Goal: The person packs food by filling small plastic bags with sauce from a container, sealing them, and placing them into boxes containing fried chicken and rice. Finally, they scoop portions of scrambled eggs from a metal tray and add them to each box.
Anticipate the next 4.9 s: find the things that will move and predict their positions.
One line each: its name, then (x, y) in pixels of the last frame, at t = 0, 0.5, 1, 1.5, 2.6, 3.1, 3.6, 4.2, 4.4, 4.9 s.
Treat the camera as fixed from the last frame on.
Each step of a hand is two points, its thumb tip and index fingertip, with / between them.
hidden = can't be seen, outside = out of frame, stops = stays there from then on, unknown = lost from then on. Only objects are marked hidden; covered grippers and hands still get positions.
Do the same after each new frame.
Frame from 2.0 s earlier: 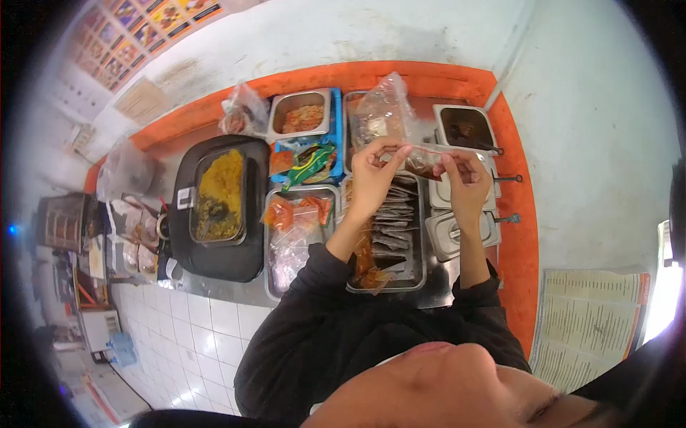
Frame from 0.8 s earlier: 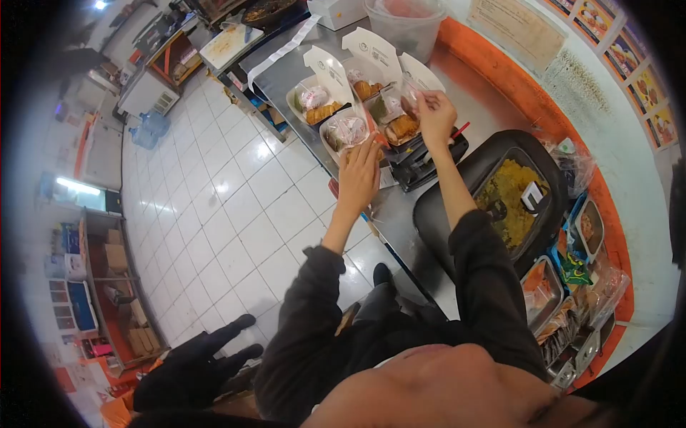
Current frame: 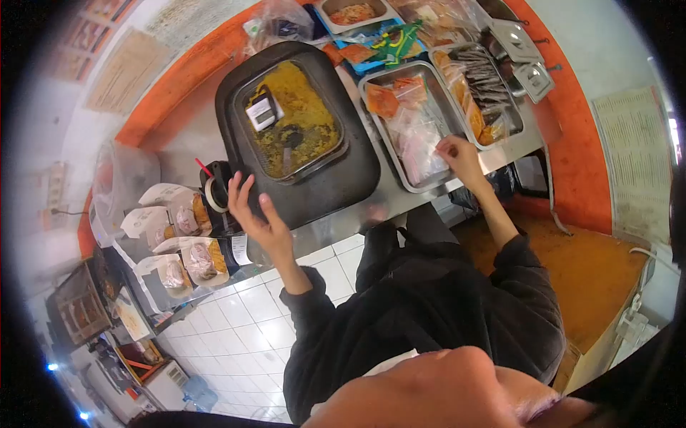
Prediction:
small clear plastic sauce bag: hidden (448, 151) (512, 113) (523, 105) (519, 82) (509, 53) outside outside outside outside
small dark sauce ladle: (509, 13) (509, 13) (509, 13) (509, 13) (509, 13) (509, 13) (509, 13) (494, 13) (496, 15) (506, 5)
left hand: (263, 190)/(251, 174) (445, 160)/(436, 139) (518, 122)/(509, 107) (544, 112)/(543, 99) (520, 84)/(514, 85) (520, 67)/(514, 50) (516, 12)/outside outside outside (504, 1)/outside
right hand: (438, 152)/(440, 148) (453, 152)/(457, 149) (525, 121)/(522, 119) (516, 117)/(510, 115) (525, 82)/(527, 84) (509, 67)/(508, 47) (514, 7)/(514, 6) (504, 12)/(502, 11) (504, 15)/(502, 15) (524, 17)/(521, 18)

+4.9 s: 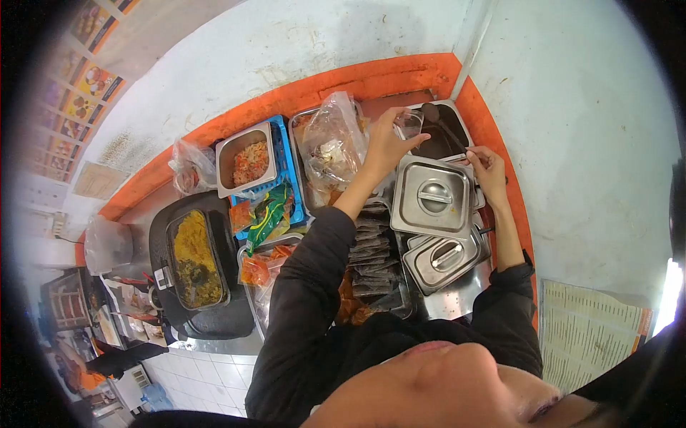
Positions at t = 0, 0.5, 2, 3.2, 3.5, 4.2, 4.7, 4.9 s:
small clear plastic sauce bag: (408, 125) (414, 127) (402, 125) (407, 126) (406, 127) (382, 214) (233, 346) (195, 365)
small dark sauce ladle: (445, 128) (441, 123) (441, 145) (435, 119) (445, 121) (445, 183) hidden hidden
left hand: (426, 135)/(408, 110) (432, 134)/(413, 114) (418, 132)/(400, 111) (422, 131)/(404, 113) (422, 133)/(404, 114) (364, 210)/(366, 202) (229, 356)/(225, 351) (191, 366)/(187, 364)
right hand: (466, 151)/(464, 150) (467, 154)/(465, 150) (446, 143)/(446, 143) (460, 152)/(461, 143) (470, 141)/(467, 138) (406, 203)/(408, 197) (243, 337)/(242, 332) (195, 359)/(194, 357)

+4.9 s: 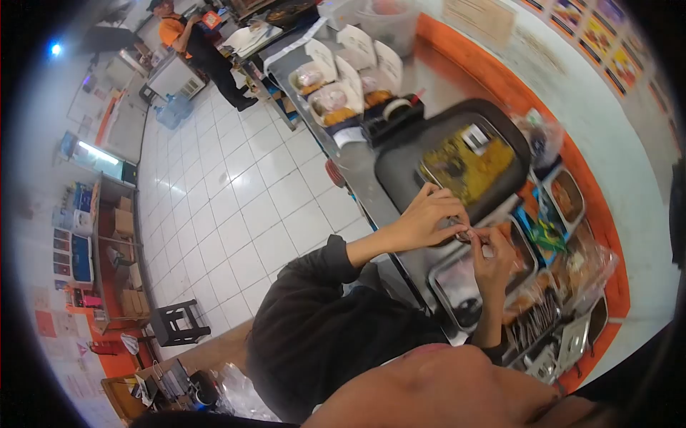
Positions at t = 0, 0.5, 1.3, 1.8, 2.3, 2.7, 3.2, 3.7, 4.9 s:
small clear plastic sauce bag: (464, 233) (300, 79) hidden hidden hidden hidden hidden hidden hidden
small clear plastic sauce bag: hidden hidden hidden hidden hidden (491, 281) (385, 331) (264, 343) (256, 346)
left hand: (465, 230)/(462, 222) (274, 123)/(262, 129) (382, 137)/(381, 132) (439, 239)/(441, 236) (470, 284)/(484, 284) (495, 267)/(499, 263) (447, 328)/(455, 326) (271, 347)/(273, 345) (258, 342)/(259, 340)
right hand: (473, 232)/(476, 231) (306, 65)/(309, 68) (478, 267)/(480, 268) (477, 296)/(478, 300) (466, 288)/(487, 283) (481, 293)/(491, 294) (378, 344)/(391, 348) (257, 351)/(260, 355) (253, 337)/(259, 339)

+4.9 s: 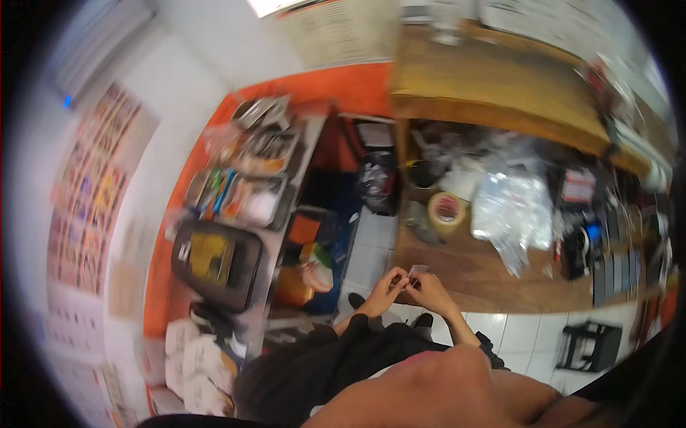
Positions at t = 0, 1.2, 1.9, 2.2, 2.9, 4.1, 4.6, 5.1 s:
small clear plastic sauce bag: (415, 275) (251, 151) (230, 119) (218, 114) (221, 111) (228, 108) (227, 109) (222, 113)
small dark sauce ladle: hidden (248, 102) (248, 102) (250, 108) (246, 109) (229, 98) (228, 95) (248, 109)
left hand: (405, 277)/(407, 278) (251, 151)/(251, 155) (237, 116)/(225, 115) (223, 109)/(217, 111) (225, 106)/(218, 110) (232, 103)/(225, 107) (231, 104)/(223, 108) (226, 108)/(218, 114)
right hand: (405, 284)/(409, 280) (256, 145)/(255, 142) (237, 103)/(237, 101) (252, 100)/(251, 99) (248, 105)/(250, 105) (242, 91)/(237, 89) (238, 89)/(239, 90) (251, 104)/(248, 105)

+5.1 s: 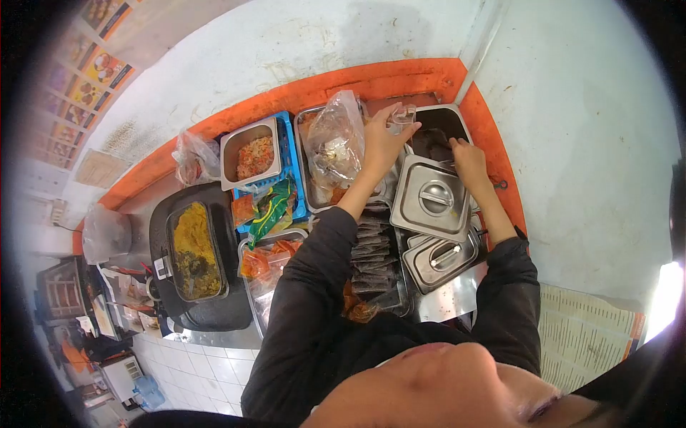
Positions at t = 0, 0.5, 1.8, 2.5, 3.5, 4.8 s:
small clear plastic sauce bag: (402, 119) (405, 122) (417, 136) (251, 278) (107, 299) hidden
small dark sauce ladle: (445, 147) (445, 124) (451, 152) hidden hidden hidden
left hand: (417, 124)/(398, 104) (419, 128)/(402, 107) (431, 145)/(415, 117) (227, 278)/(226, 274) (139, 322)/(126, 317) (243, 334)/(242, 324)
right hand: (456, 149)/(453, 140) (465, 147)/(464, 143) (462, 149)/(464, 139) (262, 265)/(261, 261) (100, 297)/(102, 291) (280, 332)/(281, 329)

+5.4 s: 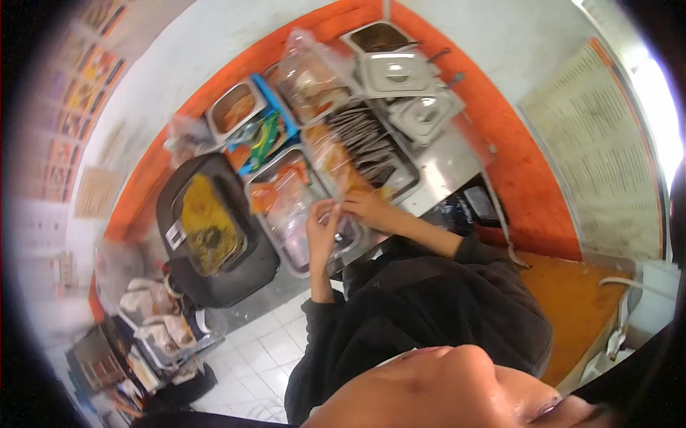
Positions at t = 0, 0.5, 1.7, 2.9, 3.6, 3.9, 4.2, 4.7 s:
small clear plastic sauce bag: (340, 205) (356, 204) (403, 157) (391, 113) (348, 107) (344, 82) (344, 34) (346, 35)
small dark sauce ladle: (405, 49) (405, 49) hidden hidden hidden (396, 53) (381, 50) (376, 39)
left hand: (343, 206)/(338, 200) (362, 205)/(352, 193) (396, 170)/(389, 170) (404, 135)/(401, 125) (358, 119)/(337, 84) (358, 96)/(343, 71) (355, 35)/(343, 26) (358, 37)/(340, 28)
right hand: (350, 212)/(346, 204) (370, 206)/(369, 199) (453, 184)/(446, 176) (403, 116)/(398, 109) (380, 32)/(375, 30) (399, 37)/(400, 37) (389, 45)/(387, 43) (388, 38)/(389, 38)

